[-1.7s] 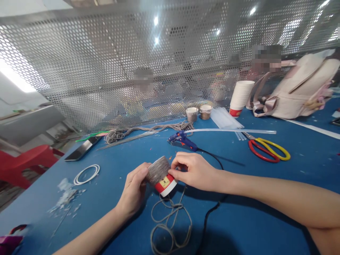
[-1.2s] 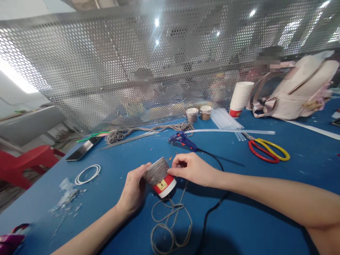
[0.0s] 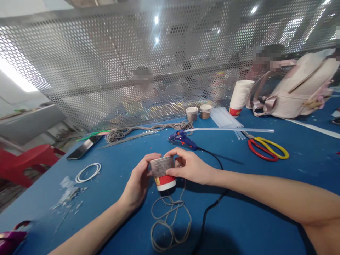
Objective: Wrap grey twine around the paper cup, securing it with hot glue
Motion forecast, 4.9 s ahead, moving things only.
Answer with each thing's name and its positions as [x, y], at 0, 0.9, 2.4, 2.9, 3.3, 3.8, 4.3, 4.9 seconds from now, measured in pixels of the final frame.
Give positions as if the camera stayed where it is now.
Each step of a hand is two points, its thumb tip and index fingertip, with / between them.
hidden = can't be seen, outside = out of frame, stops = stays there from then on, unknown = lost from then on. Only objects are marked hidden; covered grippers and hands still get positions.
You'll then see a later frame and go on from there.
red paper cup half wrapped in twine: [164, 173] [164, 168] [161, 166] [158, 163] [161, 165] [156, 163] stops
blue hot glue gun: [181, 138] [181, 138] [181, 138] [181, 138] [180, 137] [189, 155] [186, 172] [182, 173]
left hand: [149, 162]/[159, 161] [159, 174]/[161, 162] [159, 173]/[157, 169] [154, 170]/[150, 164] [157, 172]/[153, 166] [153, 169]/[148, 163] [152, 170]/[149, 166] [153, 171]/[149, 166]
right hand: [165, 175]/[163, 162] [174, 170]/[172, 159] [170, 185]/[172, 192] [190, 160]/[197, 168] [180, 145]/[179, 140] [188, 165]/[189, 167] [182, 180]/[186, 179] [180, 182]/[183, 180]

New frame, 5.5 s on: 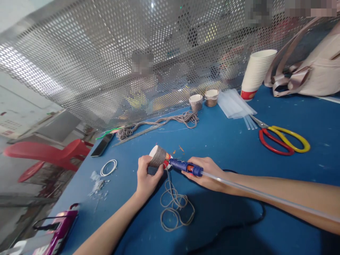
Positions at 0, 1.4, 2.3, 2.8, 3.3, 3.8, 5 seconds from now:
blue hot glue gun: [185, 167] [186, 165] [187, 167] [187, 168] [189, 161] [187, 167] [184, 129]
right hand: [184, 173]/[188, 172] [184, 172]/[190, 172] [184, 173]/[192, 174] [184, 173]/[192, 174] [185, 167]/[190, 170] [184, 173]/[193, 176] [184, 135]/[184, 135]

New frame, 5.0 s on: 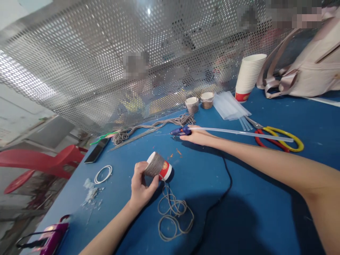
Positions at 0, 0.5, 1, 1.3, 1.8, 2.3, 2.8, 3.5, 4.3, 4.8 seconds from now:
red paper cup half wrapped in twine: [158, 166] [157, 165] [152, 164] [155, 165] [159, 169] [159, 170] [159, 171] [160, 172] [160, 174] [159, 175]
left hand: [156, 175]/[152, 171] [154, 172]/[150, 169] [153, 173]/[148, 171] [155, 173]/[150, 170] [157, 175]/[154, 172] [157, 176]/[153, 173] [157, 178]/[153, 174] [157, 177]/[152, 173] [158, 178]/[153, 175] [152, 186]/[152, 176]
right hand: [181, 138]/[182, 138] [194, 140]/[197, 139] [159, 187]/[163, 188] [167, 169]/[167, 172] [168, 168]/[168, 168] [169, 169]/[171, 169] [170, 168]/[172, 169] [169, 167]/[171, 169] [170, 169]/[172, 170] [165, 174]/[167, 166]

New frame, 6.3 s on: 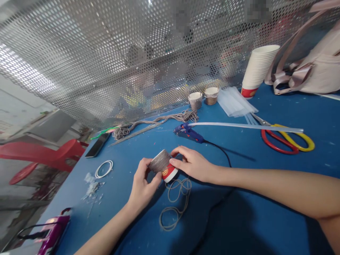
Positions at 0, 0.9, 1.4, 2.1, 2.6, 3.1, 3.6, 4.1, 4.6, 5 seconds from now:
red paper cup half wrapped in twine: [164, 166] [165, 166] [165, 169] [166, 160] [164, 160] [156, 155] [161, 154] [159, 151] [156, 149] [155, 149]
blue hot glue gun: [187, 132] [187, 132] [187, 132] [187, 132] [187, 132] [187, 132] [187, 129] [183, 139] [182, 153] [180, 156]
left hand: [159, 171]/[158, 166] [160, 173]/[161, 165] [160, 173]/[160, 167] [152, 166]/[159, 160] [161, 169]/[160, 160] [154, 163]/[149, 154] [159, 161]/[156, 152] [159, 157]/[154, 148] stops
right hand: [170, 162]/[170, 160] [174, 165]/[173, 169] [174, 167]/[174, 168] [169, 172]/[169, 155] [170, 172]/[169, 157] [198, 148]/[198, 146] [187, 135]/[186, 133] [181, 147]/[186, 151] [178, 160]/[185, 159] [179, 162]/[184, 160]

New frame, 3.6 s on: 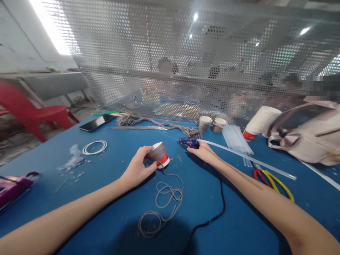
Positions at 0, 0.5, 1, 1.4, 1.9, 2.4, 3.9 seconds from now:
red paper cup half wrapped in twine: [159, 155] [159, 151] [156, 149] [156, 149] [156, 149] stops
blue hot glue gun: [190, 143] [186, 150] [180, 163] [178, 165] [179, 166] [177, 169] [184, 164]
right hand: [188, 149]/[187, 146] [182, 156]/[184, 162] [175, 167]/[181, 170] [175, 170]/[178, 170] [174, 171]/[177, 171] [174, 172]/[178, 172] [179, 167]/[185, 171]

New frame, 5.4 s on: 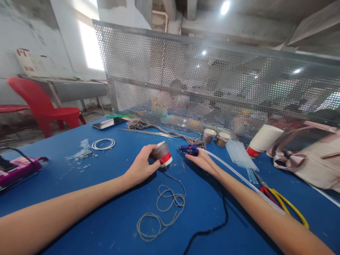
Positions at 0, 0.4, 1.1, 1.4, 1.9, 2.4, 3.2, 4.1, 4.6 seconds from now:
red paper cup half wrapped in twine: [163, 154] [163, 155] [167, 156] [168, 161] [169, 167] [169, 171] [168, 173] stops
looped strand of grey twine: [165, 208] [165, 208] [165, 212] [168, 217] [169, 215] [169, 216] stops
left hand: [159, 160]/[161, 150] [160, 161]/[163, 150] [162, 165]/[167, 152] [164, 167]/[169, 153] [165, 172]/[169, 160] [166, 174]/[170, 162] [168, 172]/[168, 167] [166, 170]/[162, 169] [162, 169]/[166, 170]
right hand: [187, 155]/[187, 153] [198, 160]/[204, 162] [163, 174]/[165, 169] [174, 177]/[176, 182] [177, 168]/[177, 171] [177, 168]/[178, 172] [175, 170]/[178, 176] [176, 169]/[178, 167] [169, 186]/[173, 160]

